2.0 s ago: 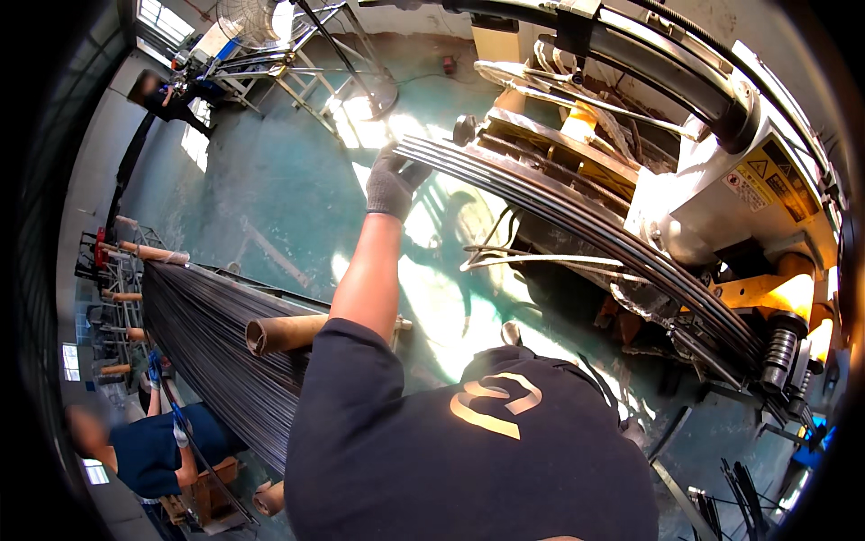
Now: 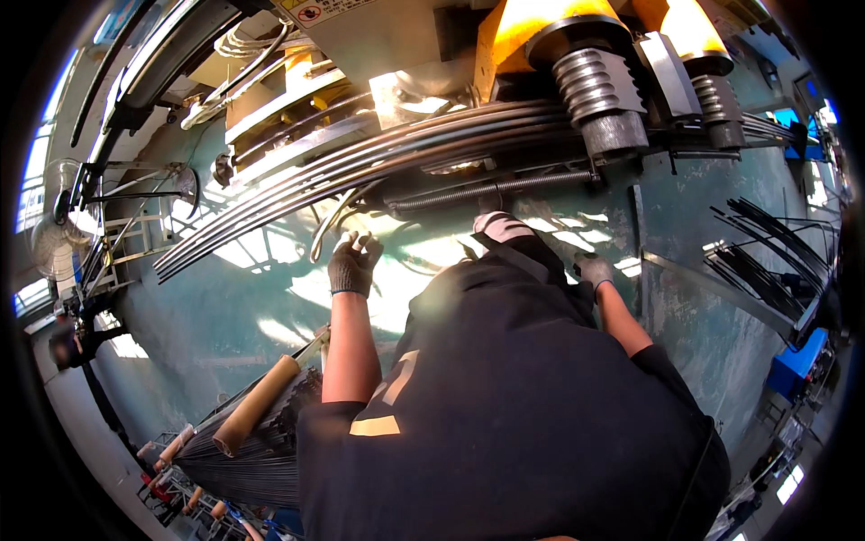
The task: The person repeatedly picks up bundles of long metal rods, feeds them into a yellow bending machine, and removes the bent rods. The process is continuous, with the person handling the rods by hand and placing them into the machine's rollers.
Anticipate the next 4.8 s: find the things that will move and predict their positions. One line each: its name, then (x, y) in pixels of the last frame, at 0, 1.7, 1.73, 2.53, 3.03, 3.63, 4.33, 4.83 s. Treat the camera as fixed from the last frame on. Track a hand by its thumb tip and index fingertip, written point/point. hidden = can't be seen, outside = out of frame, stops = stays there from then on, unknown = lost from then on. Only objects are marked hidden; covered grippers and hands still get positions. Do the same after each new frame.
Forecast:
bundle of black metal rods: (500, 131) (537, 95) (544, 94) (567, 83) (558, 92) (568, 88) (576, 95) (586, 108)
left hand: (350, 236)/(357, 233) (296, 204)/(321, 191) (285, 196)/(314, 179) unknown
right hand: (577, 259)/(579, 265) (655, 138)/(650, 128) (660, 134)/(654, 124) (650, 81)/(634, 74) (646, 84)/(636, 70) (639, 88)/(639, 70) (653, 89)/(662, 69) (637, 79)/(620, 68)

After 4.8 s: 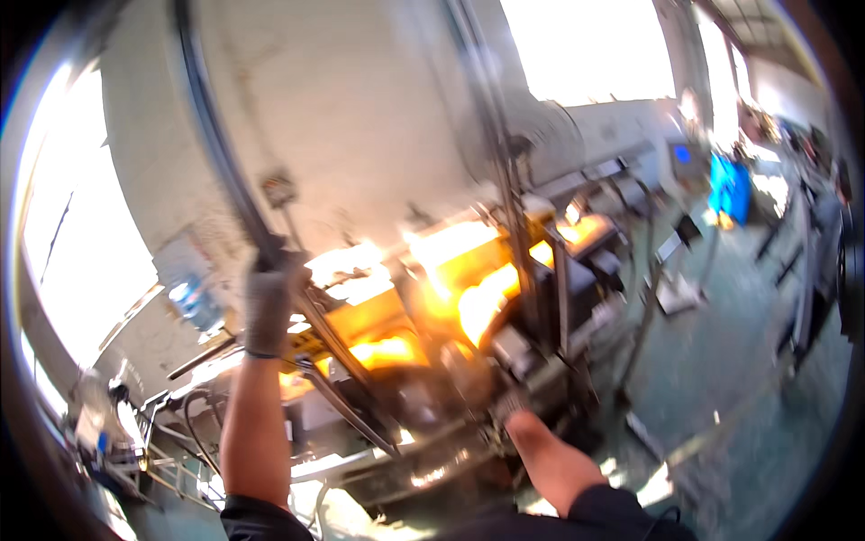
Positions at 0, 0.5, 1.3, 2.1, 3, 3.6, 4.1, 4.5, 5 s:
bundle of black metal rods: (466, 406) (462, 403) (463, 403) (678, 474) (749, 389) stops
bundle of black metal rods: hidden hidden hidden hidden hidden hidden hidden outside (362, 525)
left hand: (301, 254)/(295, 247) (306, 263)/(293, 254) (296, 280)/(285, 273) (328, 511)/(330, 491) outside unknown
right hand: (496, 365)/(488, 364) (493, 369)/(494, 373) (479, 380)/(478, 383) (687, 412)/(682, 421) (777, 335)/(782, 322) unknown

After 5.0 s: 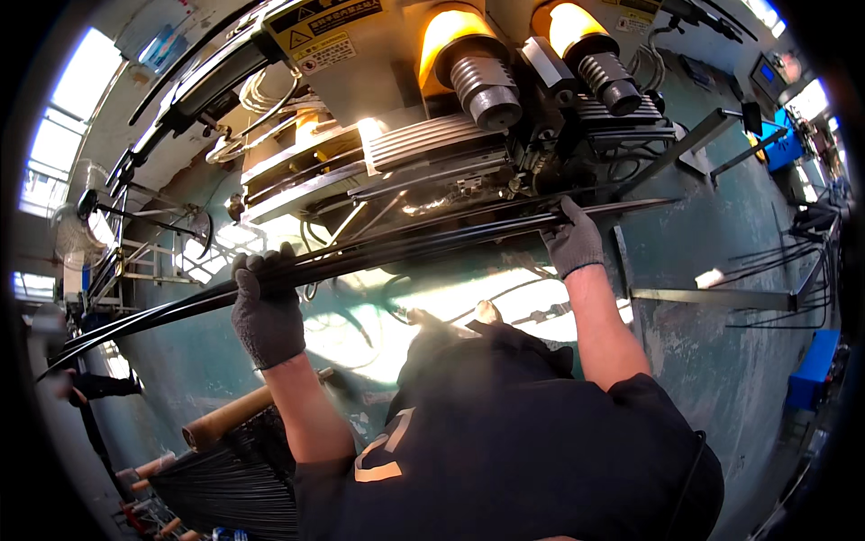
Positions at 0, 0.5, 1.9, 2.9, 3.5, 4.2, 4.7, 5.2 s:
bundle of black metal rods: (399, 246) (367, 201) (458, 137) (442, 146) (387, 150) (241, 209) (241, 211) (250, 209)
left hand: (236, 277)/(244, 256) (248, 195)/(259, 180) (299, 175)/(313, 170) (263, 194)/(270, 185) (277, 196)/(295, 181) (157, 281)/(169, 275) (167, 261)/(179, 253) (171, 258)/(178, 249)
right hand: (569, 200)/(562, 199) (514, 199)/(509, 193) (564, 107)/(565, 121) (584, 190)/(578, 185) (544, 202)/(539, 203) (521, 301)/(517, 310) (503, 291)/(499, 301) (495, 295)/(493, 304)

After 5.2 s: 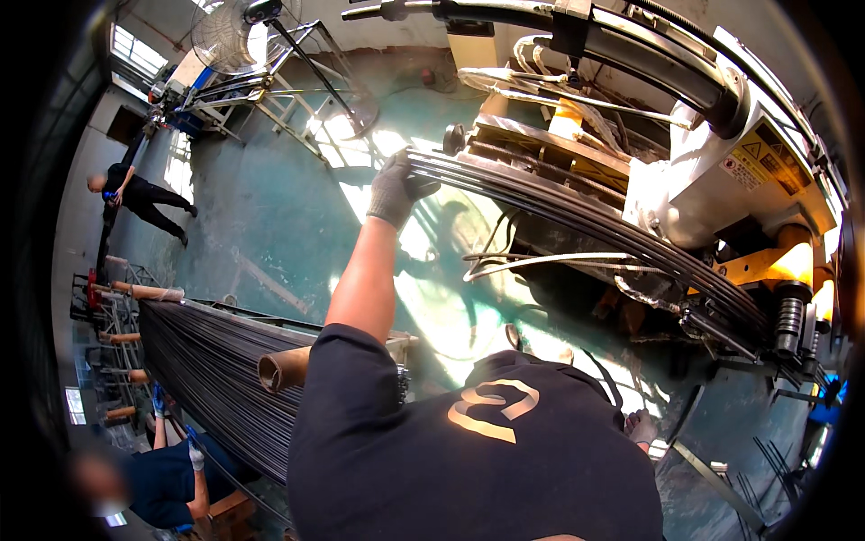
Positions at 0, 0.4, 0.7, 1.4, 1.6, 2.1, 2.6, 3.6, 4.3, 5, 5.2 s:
bundle of black metal rods: (608, 230) (651, 252) (703, 276) (730, 315) (730, 315) (730, 315) (768, 314) (754, 306) (773, 327) stops
left hand: (406, 155)/(418, 150) (406, 160)/(417, 152) (413, 165)/(414, 150) (475, 245)/(496, 250) (570, 296)/(578, 300) (579, 292)/(582, 297) (584, 258)/(593, 267) (815, 165)/(802, 130) unknown
right hand: (644, 408)/(640, 416) (650, 399)/(643, 403) (640, 402)/(634, 407) (662, 391)/(661, 394) (687, 370)/(689, 368) (685, 401)/(678, 406) (778, 365)/(776, 355) (772, 326)/(779, 314) (781, 316)/(773, 312) (763, 309)/(769, 299) (770, 314)/(776, 303)

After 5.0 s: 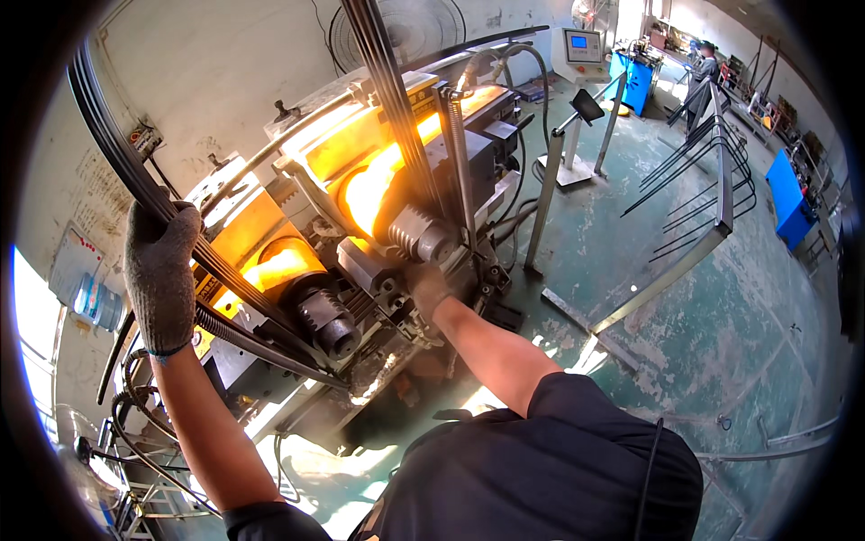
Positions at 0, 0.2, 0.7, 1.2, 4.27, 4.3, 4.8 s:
left hand: (187, 210)/(179, 199) (184, 214)/(177, 205) (178, 209)/(168, 201) (149, 208)/(146, 198) (504, 523)/(499, 521) outside/(491, 540) outside
right hand: (397, 275)/(392, 261) (394, 275)/(389, 260) (385, 264)/(392, 267) (396, 269)/(396, 272) (627, 327)/(626, 318) (615, 348)/(613, 339) outside

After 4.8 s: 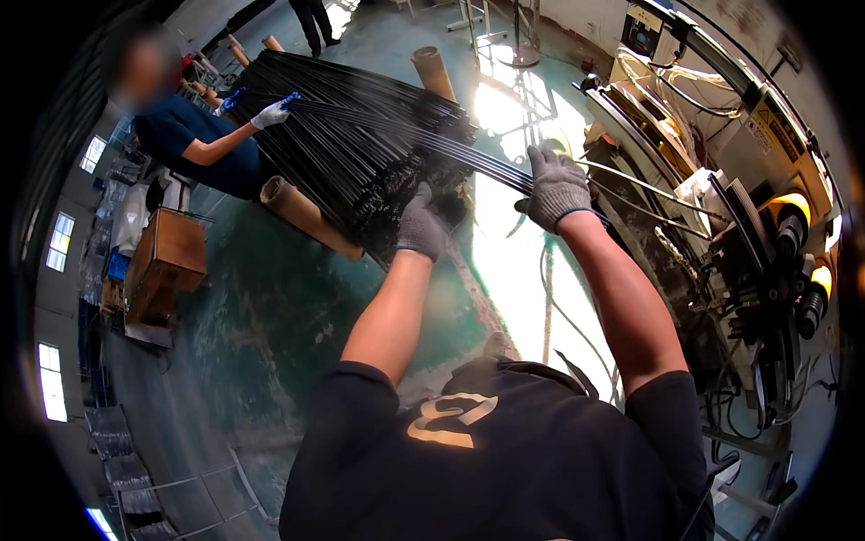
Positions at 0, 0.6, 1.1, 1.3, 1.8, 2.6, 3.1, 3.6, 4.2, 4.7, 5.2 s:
bundle of black metal rods: (399, 131) (522, 231) (692, 260) (730, 258) (745, 258) (766, 227) (768, 227) (757, 236) (757, 224) (730, 177) (677, 157)
left hand: (422, 184)/(441, 189) (428, 149)/(444, 148) (608, 138)/(616, 144) (678, 142)/(685, 146) (640, 82)/(648, 84) (671, 112)/(677, 117) (713, 144)/(719, 149) (658, 100)/(663, 107) (684, 119)/(687, 126) (684, 116)/(695, 127) (565, 29)/(576, 38)
right hand: (532, 201)/(542, 165) (663, 369)/(664, 359) (732, 375)/(733, 360) (746, 354)/(745, 351) (768, 365)/(769, 358) (789, 302)/(784, 299) (784, 311)/(776, 306) (782, 309)/(774, 302) (756, 337)/(753, 333) (715, 318)/(712, 319) (675, 324)/(664, 324)

